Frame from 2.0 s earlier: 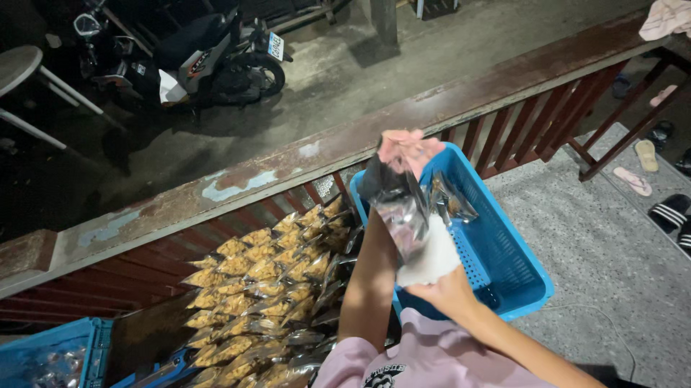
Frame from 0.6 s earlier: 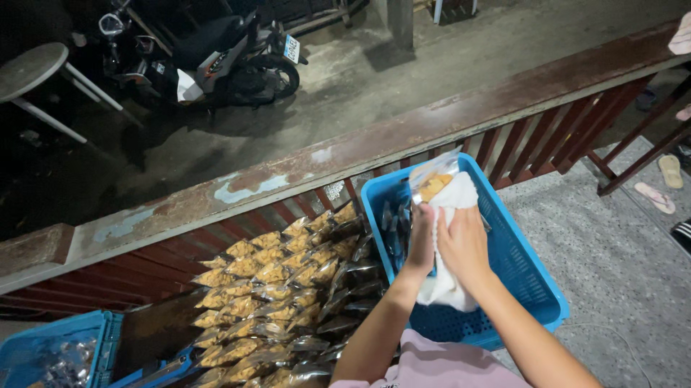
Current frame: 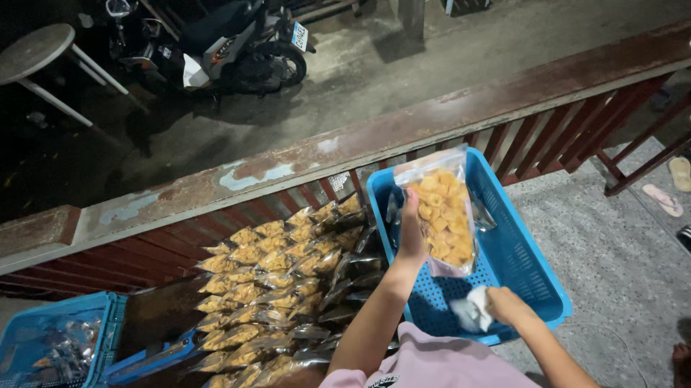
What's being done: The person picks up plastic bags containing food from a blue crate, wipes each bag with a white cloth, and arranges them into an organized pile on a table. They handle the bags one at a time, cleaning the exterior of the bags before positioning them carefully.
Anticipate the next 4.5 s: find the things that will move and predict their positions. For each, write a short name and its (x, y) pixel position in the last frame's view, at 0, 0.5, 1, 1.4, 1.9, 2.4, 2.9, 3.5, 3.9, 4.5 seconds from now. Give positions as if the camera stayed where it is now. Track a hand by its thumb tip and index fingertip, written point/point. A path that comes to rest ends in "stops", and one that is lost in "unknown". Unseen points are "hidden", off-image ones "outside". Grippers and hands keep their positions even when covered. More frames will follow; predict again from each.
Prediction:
white cloth: (473, 309) (488, 312) (494, 316) (476, 291) (476, 291) (476, 291) (469, 286) (463, 294) (501, 264) (542, 233)
clear and foil snack bag: (442, 213) (373, 212) (338, 203) (333, 187) (359, 180) (367, 200) (366, 207) stops
clear and foil snack bag: hidden hidden hidden hidden hidden hidden hidden (429, 228) (439, 219) (478, 260)
left hand: (407, 189)/(436, 178) (341, 187)/(351, 197) (323, 192)/(325, 190) (321, 176)/(322, 173) (344, 180)/(344, 176) (353, 195)/(353, 190) (356, 203)/(353, 199) (435, 249)/(429, 248) (431, 215)/(429, 215) (447, 211)/(450, 202)
right hand: (487, 305)/(488, 300) (503, 316)/(507, 313) (493, 324)/(499, 310) (504, 237)/(524, 220) (522, 236)/(544, 227) (528, 240)/(552, 234) (467, 298)/(467, 273) (456, 297)/(469, 289) (515, 250)/(505, 247) (583, 213)/(560, 202)

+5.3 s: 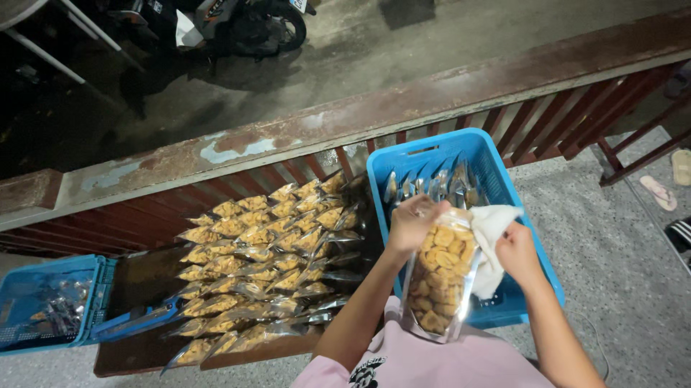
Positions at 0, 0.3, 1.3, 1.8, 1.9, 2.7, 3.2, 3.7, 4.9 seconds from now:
white cloth: (489, 242) (527, 227) (482, 233) (494, 227) (492, 229) (484, 237) (484, 241) (480, 241) (417, 194)
clear and foil snack bag: (442, 274) (449, 276) (446, 278) (451, 277) (449, 277) (455, 287) (442, 276) (429, 281) (429, 276)
left hand: (447, 208)/(438, 213) (451, 217)/(448, 210) (440, 203)/(443, 210) (454, 201)/(457, 207) (453, 201)/(456, 206) (453, 215)/(458, 208) (429, 208)/(435, 209) (416, 207)/(422, 206) (379, 221)/(408, 201)
right hand: (494, 235)/(484, 223) (512, 231)/(511, 210) (483, 234)/(462, 213) (472, 216)/(463, 201) (471, 220)/(462, 204) (463, 218)/(466, 215) (477, 237)/(475, 225) (468, 233)/(467, 226) (376, 237)/(385, 191)

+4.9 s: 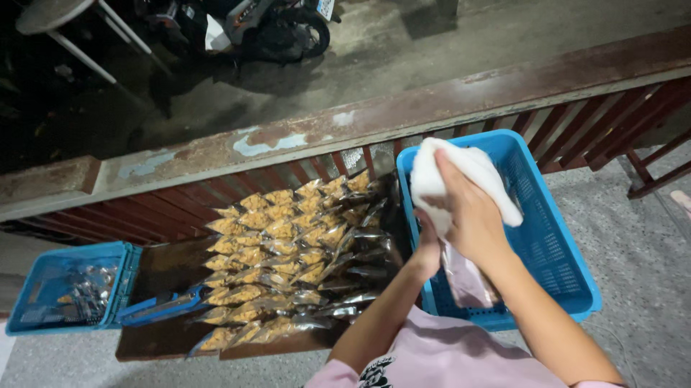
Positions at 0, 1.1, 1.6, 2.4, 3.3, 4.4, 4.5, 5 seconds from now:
white cloth: (459, 181) (434, 208) (430, 217) (407, 209) (408, 232) (486, 322) (485, 318) (487, 317)
clear and foil snack bag: (466, 264) (405, 174) (389, 163) (376, 180) (362, 175) (371, 170) (374, 171) (379, 176)
left hand: (418, 207)/(445, 190) (382, 189)/(424, 179) (361, 167)/(393, 161) (360, 209)/(380, 186) (346, 173)/(352, 172) (353, 168)/(356, 160) (356, 169)/(358, 164) (361, 176)/(363, 169)
right hand: (424, 217)/(434, 172) (421, 230)/(445, 185) (419, 232)/(445, 186) (382, 248)/(368, 225) (392, 236)/(411, 199) (478, 290)/(481, 284) (473, 288)/(476, 282) (460, 287)/(459, 280)

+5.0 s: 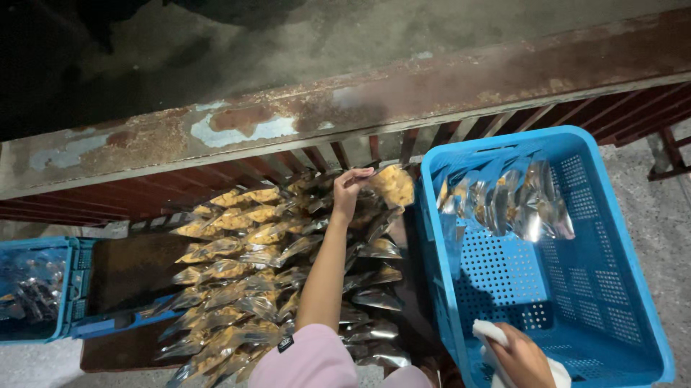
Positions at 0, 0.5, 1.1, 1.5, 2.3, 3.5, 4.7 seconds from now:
white cloth: (507, 351) (511, 358) (498, 348) (493, 298) (499, 295) hidden hidden
bunch of snack bags: (376, 282) (376, 282) (376, 282) (376, 282) (377, 253) (360, 252) (355, 248)
left hand: (366, 181)/(370, 172) (384, 195)/(388, 186) (393, 222)/(387, 203) (374, 254)/(360, 230) (332, 246)/(330, 234) (301, 255)/(312, 232) (303, 274)/(312, 250)
right hand: (489, 338)/(487, 326) (468, 340)/(467, 326) (481, 340)/(487, 317) (467, 298)/(467, 283) (420, 219)/(413, 206) (393, 208)/(382, 202) (379, 230)/(371, 210)

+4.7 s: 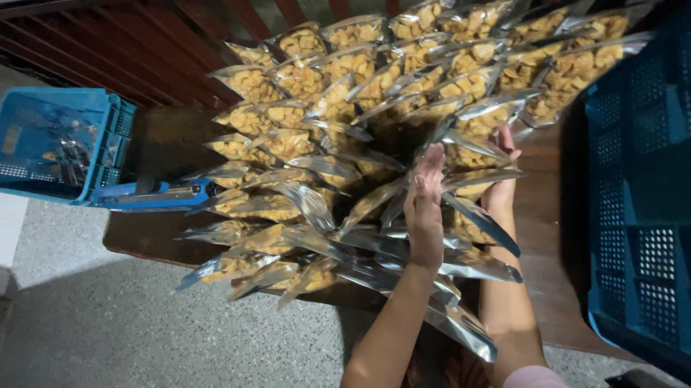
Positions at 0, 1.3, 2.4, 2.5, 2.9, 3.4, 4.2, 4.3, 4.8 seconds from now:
white cloth: hidden outside (620, 279) (609, 285) (618, 305) outside outside outside outside
bunch of snack bags: (470, 178) (486, 205) (443, 220) stops
left hand: (419, 178)/(433, 148) (562, 175)/(579, 143) outside/(681, 216) outside outside outside outside outside outside
right hand: (521, 154)/(507, 125) outside outside/(683, 318) (690, 347)/(672, 319) (687, 354)/(673, 343) outside outside outside outside

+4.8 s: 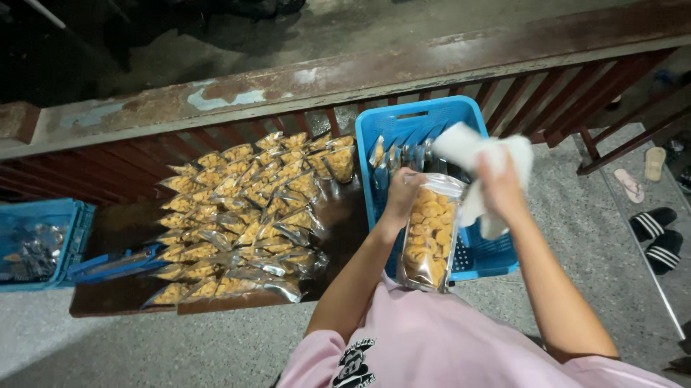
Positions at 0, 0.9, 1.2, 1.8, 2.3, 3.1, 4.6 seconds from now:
white cloth: (486, 172) (472, 204) (480, 204) (469, 186) (497, 191) (484, 217) (461, 147)
clear and foil snack bag: (430, 233) (445, 237) (444, 236) (448, 239) (447, 235) (433, 227) (454, 242)
left hand: (425, 177)/(423, 177) (436, 170)/(443, 185) (436, 168)/(449, 180) (432, 173)/(449, 179) (426, 185)/(436, 176) (427, 160)/(430, 163) (467, 197)/(461, 173)
right hand: (482, 160)/(493, 146) (455, 189)/(449, 175) (479, 195)/(476, 189) (468, 195)/(459, 182) (513, 187)/(498, 172) (486, 186)/(478, 170) (476, 193)/(460, 175)

